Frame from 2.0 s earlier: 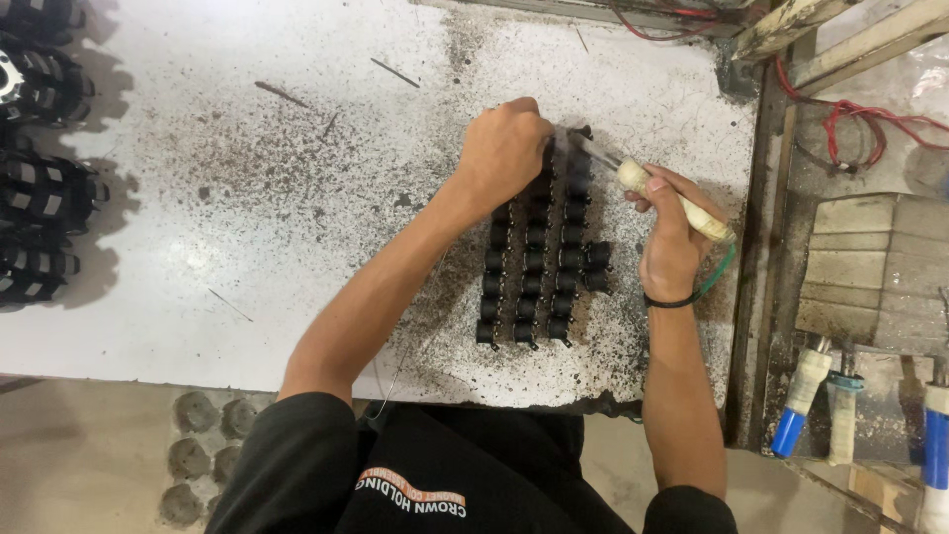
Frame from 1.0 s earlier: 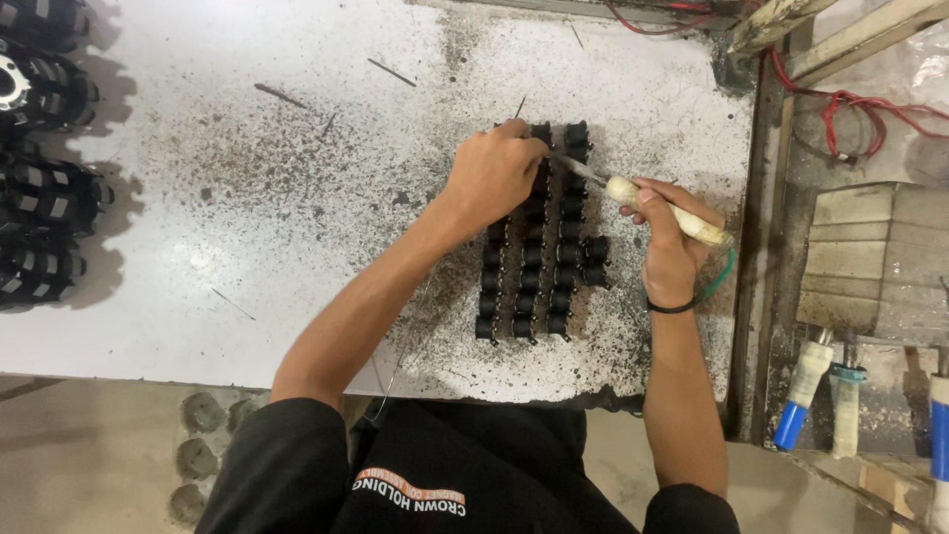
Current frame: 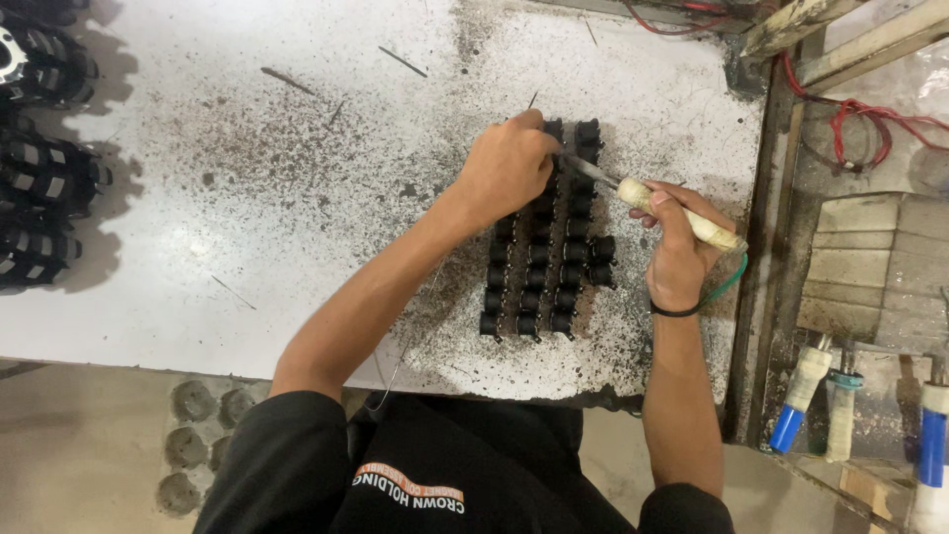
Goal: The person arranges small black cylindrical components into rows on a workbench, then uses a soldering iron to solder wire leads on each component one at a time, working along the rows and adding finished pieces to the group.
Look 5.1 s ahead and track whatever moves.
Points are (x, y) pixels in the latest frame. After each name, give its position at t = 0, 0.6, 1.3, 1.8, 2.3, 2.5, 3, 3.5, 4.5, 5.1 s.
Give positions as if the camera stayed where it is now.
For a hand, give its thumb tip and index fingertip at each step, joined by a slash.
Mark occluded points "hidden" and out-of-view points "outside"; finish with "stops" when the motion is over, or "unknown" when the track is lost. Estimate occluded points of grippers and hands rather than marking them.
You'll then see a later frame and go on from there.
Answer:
soldering iron with cream taped handle: (647, 200) (648, 202) (685, 220) (643, 226) (646, 224) (645, 226) (644, 229) (642, 228) (642, 252) (638, 256)
left hand: (542, 159)/(550, 154) (541, 155)/(549, 156) (543, 159)/(546, 146) (541, 176)/(545, 175) (548, 174)/(548, 173) (544, 179)/(551, 175) (547, 182)/(550, 180) (546, 176)/(550, 171) (540, 202)/(545, 201) (543, 202)/(546, 204)
right hand: (659, 195)/(653, 184) (661, 197)/(656, 185) (692, 216)/(689, 202) (656, 226)/(652, 214) (659, 220)/(652, 208) (657, 223)/(653, 211) (661, 228)/(657, 215) (654, 229)/(650, 214) (657, 251)/(650, 237) (654, 255)/(647, 241)

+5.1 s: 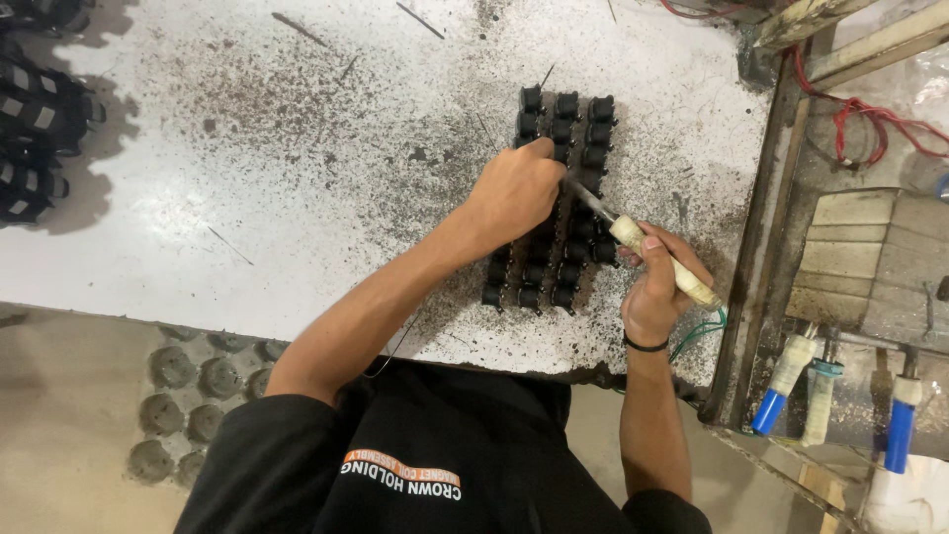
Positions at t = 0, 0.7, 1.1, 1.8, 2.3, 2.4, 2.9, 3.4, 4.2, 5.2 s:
soldering iron with cream taped handle: (638, 240) (638, 241) (636, 239) (635, 261) (634, 261) (640, 262) (638, 263) (638, 292) stops
left hand: (548, 181)/(550, 183) (545, 181)/(548, 182) (549, 178)/(555, 163) (543, 205)/(546, 201) (545, 211)/(548, 209) (545, 210)/(546, 210) (541, 205)/(544, 204) (538, 220)/(544, 209) (537, 234)/(550, 229) (543, 229)/(549, 212)
right hand: (653, 240)/(647, 226) (656, 243)/(653, 228) (659, 244)/(658, 229) (651, 265)/(644, 248) (655, 265)/(648, 249) (657, 267)/(651, 251) (653, 269)/(647, 253) (662, 296)/(661, 279) (646, 300)/(641, 283) (650, 302)/(651, 285)

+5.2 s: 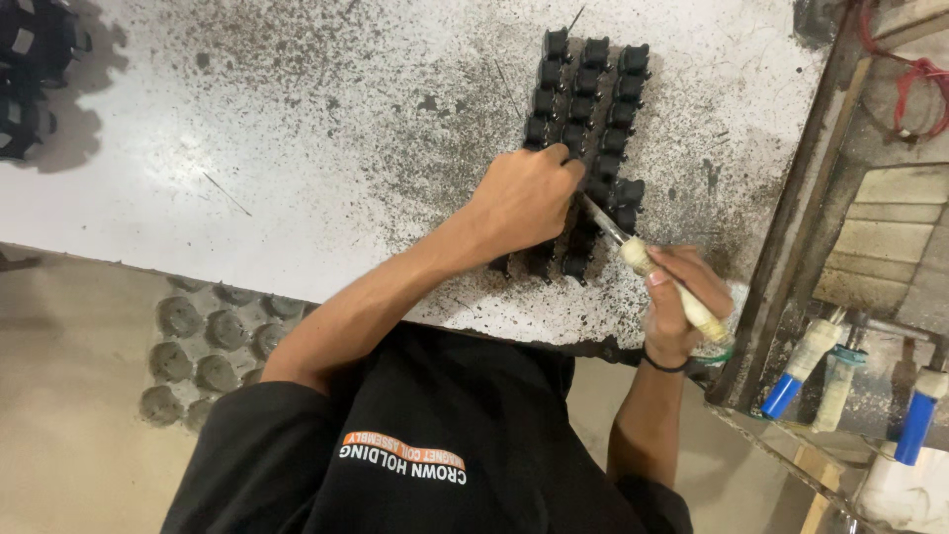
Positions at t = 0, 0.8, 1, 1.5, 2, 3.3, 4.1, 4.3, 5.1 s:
soldering iron with cream taped handle: (647, 266) (636, 298) (638, 297) (628, 300) (642, 297) (626, 326) (618, 329) (615, 329) (612, 351)
left hand: (559, 194)/(566, 175) (546, 222)/(550, 216) (547, 222)/(550, 217) (547, 223)/(559, 219) (548, 224)/(550, 222) (536, 259)/(546, 250) (541, 249)/(546, 247) (542, 247)/(548, 242) (526, 285)/(539, 270)
right hand: (666, 277)/(670, 258) (656, 311)/(654, 288) (656, 312)/(653, 289) (648, 314)/(647, 295) (656, 315)/(656, 295) (645, 339)/(640, 318) (643, 344)/(657, 333) (630, 345)/(633, 327) (631, 368)/(633, 344)

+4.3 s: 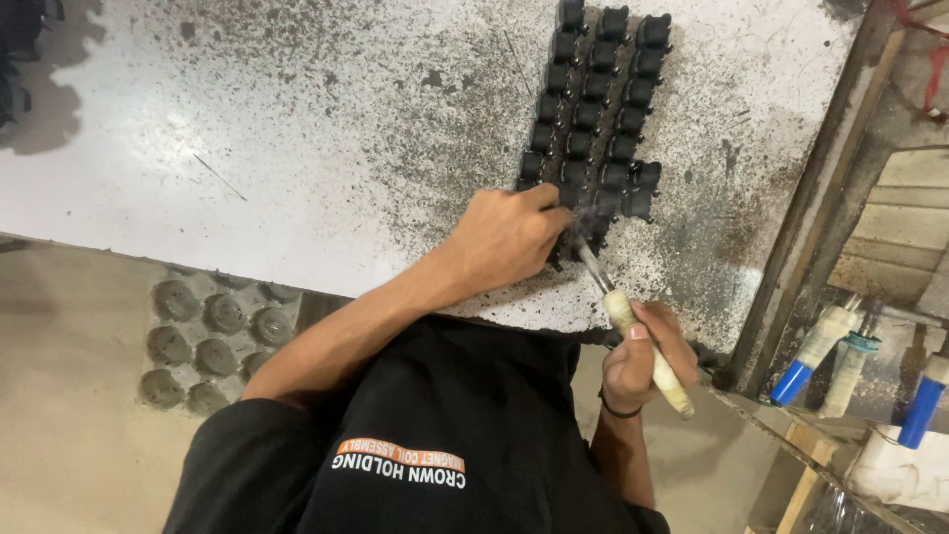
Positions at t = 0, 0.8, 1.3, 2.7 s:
soldering iron with cream taped handle: (623, 314) (619, 337) (622, 333) (630, 349)
left hand: (550, 231)/(555, 226) (533, 270)/(546, 255) (531, 275)/(544, 258) (544, 273)/(573, 254)
right hand: (638, 332)/(641, 313) (639, 355)/(641, 330) (646, 350)/(653, 332) (650, 366)/(654, 345)

